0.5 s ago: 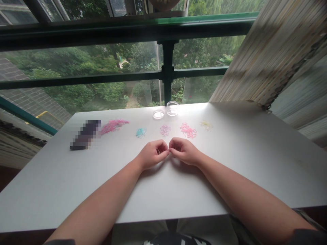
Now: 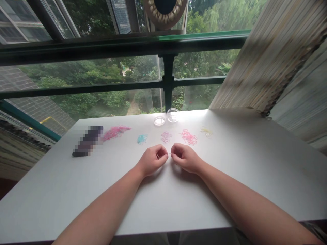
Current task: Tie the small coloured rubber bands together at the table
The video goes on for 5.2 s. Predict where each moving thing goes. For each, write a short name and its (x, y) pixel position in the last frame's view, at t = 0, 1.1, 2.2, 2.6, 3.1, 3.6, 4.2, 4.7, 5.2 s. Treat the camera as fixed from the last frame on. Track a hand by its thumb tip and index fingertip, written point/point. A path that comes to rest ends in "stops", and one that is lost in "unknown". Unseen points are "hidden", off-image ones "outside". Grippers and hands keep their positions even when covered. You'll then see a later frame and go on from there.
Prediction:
small pale purple rubber band: (170, 155) (168, 154) (163, 138) hidden hidden hidden hidden hidden hidden
left hand: (168, 157)/(166, 158) (168, 155)/(165, 156) (161, 138)/(162, 139) (161, 138)/(163, 138) (149, 136)/(154, 132) (155, 131)/(161, 129) (161, 136)/(167, 132) (158, 131)/(164, 127) (113, 140)/(114, 137)
right hand: (174, 157)/(174, 157) (172, 155)/(171, 156) (176, 147)/(175, 147) (176, 147)/(175, 148) (176, 147)/(175, 148) (176, 148)/(175, 149) (175, 148)/(174, 150) (175, 148)/(174, 149) (175, 150)/(175, 152)

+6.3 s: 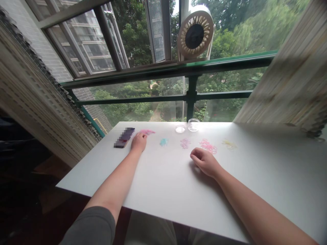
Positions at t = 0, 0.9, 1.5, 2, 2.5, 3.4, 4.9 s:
small dark pink rubber band: hidden hidden (166, 141) (191, 151) stops
left hand: (146, 136)/(146, 138) (146, 136)/(146, 136) (164, 140)/(165, 141) (191, 151)/(192, 152) (190, 151)/(192, 153) (189, 152)/(190, 154) (189, 152)/(188, 151)
right hand: (193, 157)/(193, 159) (192, 157)/(193, 159) (191, 158)/(191, 157) (192, 153)/(193, 153) (192, 153)/(194, 155) (191, 156)/(190, 153) (194, 154)/(194, 154)

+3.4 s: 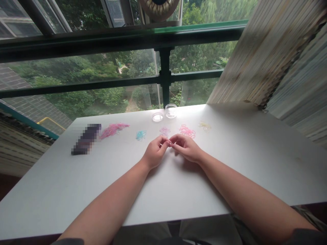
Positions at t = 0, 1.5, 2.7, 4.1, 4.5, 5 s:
left hand: (169, 143)/(170, 145) (169, 143)/(168, 142) (173, 149)/(171, 149) (172, 148)/(170, 150) stops
right hand: (172, 147)/(170, 143) (175, 144)/(175, 143) (174, 148)/(173, 148) stops

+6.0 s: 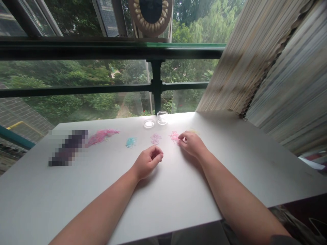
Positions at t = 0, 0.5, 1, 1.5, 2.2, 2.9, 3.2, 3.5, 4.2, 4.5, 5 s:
small dark pink rubber band: (162, 157) (162, 157) (162, 157) (162, 157) (162, 157) (163, 157) (163, 156) (163, 155) (176, 139) hidden hidden
small light pink rubber band: hidden hidden hidden hidden (180, 137) (179, 137) (179, 137) (179, 138) (181, 135) (185, 133) (186, 132)
left hand: (162, 156)/(161, 157) (162, 156)/(162, 157) (162, 156)/(161, 158) (162, 157)/(162, 158) (162, 157)/(162, 158) (162, 156)/(162, 158) (162, 156)/(162, 158) (162, 155)/(162, 157) (177, 140)/(178, 140) stops
right hand: (180, 141)/(179, 141) (182, 140)/(179, 140) (185, 139)/(178, 138) (183, 139)/(178, 139) (182, 136)/(180, 134) (180, 136)/(181, 136) (182, 132)/(182, 133) (181, 132)/(182, 133) (183, 129)/(183, 131) (187, 128)/(186, 129) (187, 127)/(186, 130)

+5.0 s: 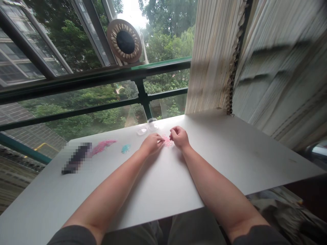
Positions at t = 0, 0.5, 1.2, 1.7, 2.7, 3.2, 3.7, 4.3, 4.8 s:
small light pink rubber band: (171, 135) (170, 134) (171, 133) (171, 134) (166, 136) (165, 136) (164, 137) (167, 142) (167, 140)
left hand: (164, 142)/(166, 142) (162, 140)/(167, 139) (163, 141)/(165, 140) (163, 138)/(166, 136) (166, 139)/(166, 135) (166, 137)/(164, 132) (162, 136)/(161, 133) (164, 145)/(166, 143) (165, 144)/(166, 141)
right hand: (171, 130)/(171, 133) (172, 131)/(170, 133) (172, 130)/(171, 132) (172, 130)/(171, 132) (168, 137)/(166, 136) stops

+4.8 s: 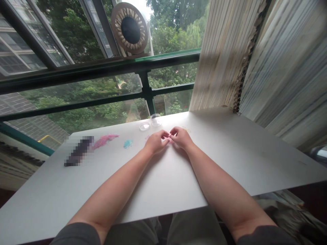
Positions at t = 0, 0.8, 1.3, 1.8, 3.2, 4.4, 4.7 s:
left hand: (169, 141)/(169, 137) (166, 140)/(168, 138) (166, 140)/(168, 137) (162, 135)/(162, 133) (112, 148)/(110, 146) (151, 152)/(154, 152) (149, 153)/(150, 154)
right hand: (172, 136)/(170, 135) (174, 133)/(171, 133) (172, 135)/(169, 136) (172, 134)/(169, 135) (157, 153)/(159, 157) (152, 155)/(153, 151) (153, 154)/(153, 154)

